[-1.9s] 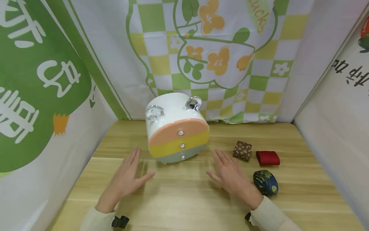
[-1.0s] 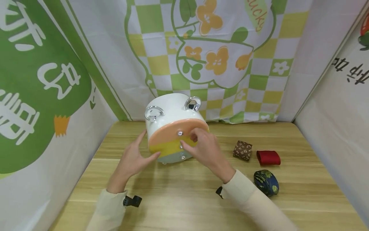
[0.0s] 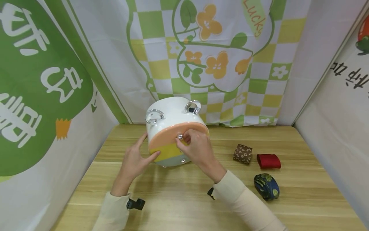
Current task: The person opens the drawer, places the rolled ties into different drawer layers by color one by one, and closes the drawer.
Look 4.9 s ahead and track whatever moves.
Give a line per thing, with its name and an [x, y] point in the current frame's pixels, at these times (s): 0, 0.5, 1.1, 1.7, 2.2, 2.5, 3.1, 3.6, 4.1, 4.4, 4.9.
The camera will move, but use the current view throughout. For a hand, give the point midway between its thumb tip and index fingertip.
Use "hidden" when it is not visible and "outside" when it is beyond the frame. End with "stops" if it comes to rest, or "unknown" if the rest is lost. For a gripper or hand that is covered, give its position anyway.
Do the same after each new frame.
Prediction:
peach drawer with silver knob: [179, 135] [179, 136] [181, 140] [182, 144] [183, 147] [184, 149] stops
right hand: [175, 140] [176, 141] [179, 146] [180, 151] [182, 155] [182, 159] [183, 163] [191, 167] [216, 165] [233, 165] [258, 156]

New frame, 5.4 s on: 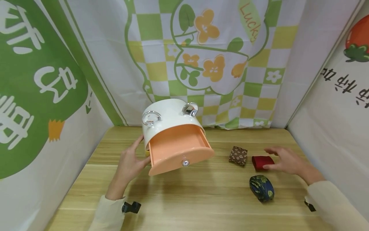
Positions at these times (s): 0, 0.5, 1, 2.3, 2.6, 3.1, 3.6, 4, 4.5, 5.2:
rolled red tie: [264, 163] [263, 162] [264, 162] [268, 159] [265, 159] [253, 158] [231, 147] [217, 134] [202, 132] [187, 138]
right hand: [256, 157] [254, 160] [254, 161] [258, 159] [254, 159] [242, 158] [222, 148] [209, 136] [194, 134] [180, 139]

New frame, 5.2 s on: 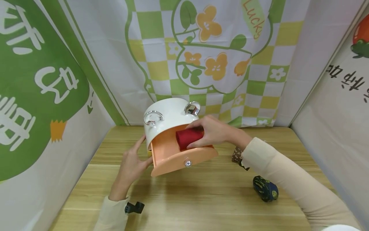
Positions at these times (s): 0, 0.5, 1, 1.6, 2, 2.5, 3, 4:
rolled red tie: [190, 138] [184, 141] [184, 142] stops
right hand: [182, 140] [178, 142] [177, 143] [183, 139] [195, 133] [206, 143] [202, 166] [183, 168]

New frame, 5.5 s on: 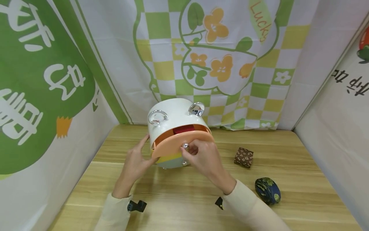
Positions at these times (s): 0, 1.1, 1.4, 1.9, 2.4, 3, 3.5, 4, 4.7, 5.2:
yellow drawer with silver knob: [172, 157] [172, 157] [172, 157] [172, 157] [182, 150] [181, 151] [182, 153] [184, 157] [186, 161] [187, 164]
right hand: [180, 150] [179, 142] [178, 142] [182, 150] [180, 155] [179, 155] [180, 158] [182, 163] [184, 172] [185, 177]

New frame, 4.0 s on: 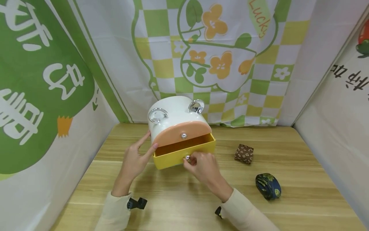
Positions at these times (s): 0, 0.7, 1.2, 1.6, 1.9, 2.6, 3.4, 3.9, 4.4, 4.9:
yellow drawer with silver knob: [184, 155] [187, 159] [188, 161] stops
right hand: [183, 161] [185, 169] [186, 174] [188, 177] [188, 178] [196, 181] [241, 147] [244, 147] [239, 151] [238, 152]

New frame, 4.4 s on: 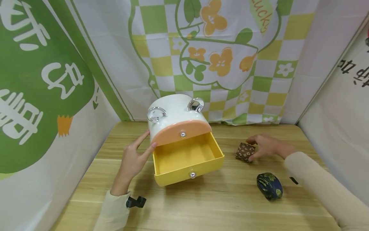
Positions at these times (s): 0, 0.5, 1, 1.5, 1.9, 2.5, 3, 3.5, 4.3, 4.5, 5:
rolled brown patterned tie: [246, 152] [246, 152] [247, 151] [250, 149] [251, 148] [247, 144] [233, 140] [214, 141] [191, 152] [189, 154] [187, 156]
right hand: [241, 150] [239, 151] [240, 150] [243, 148] [243, 147] [239, 142] [226, 138] [208, 139] [186, 153] [185, 155] [182, 157]

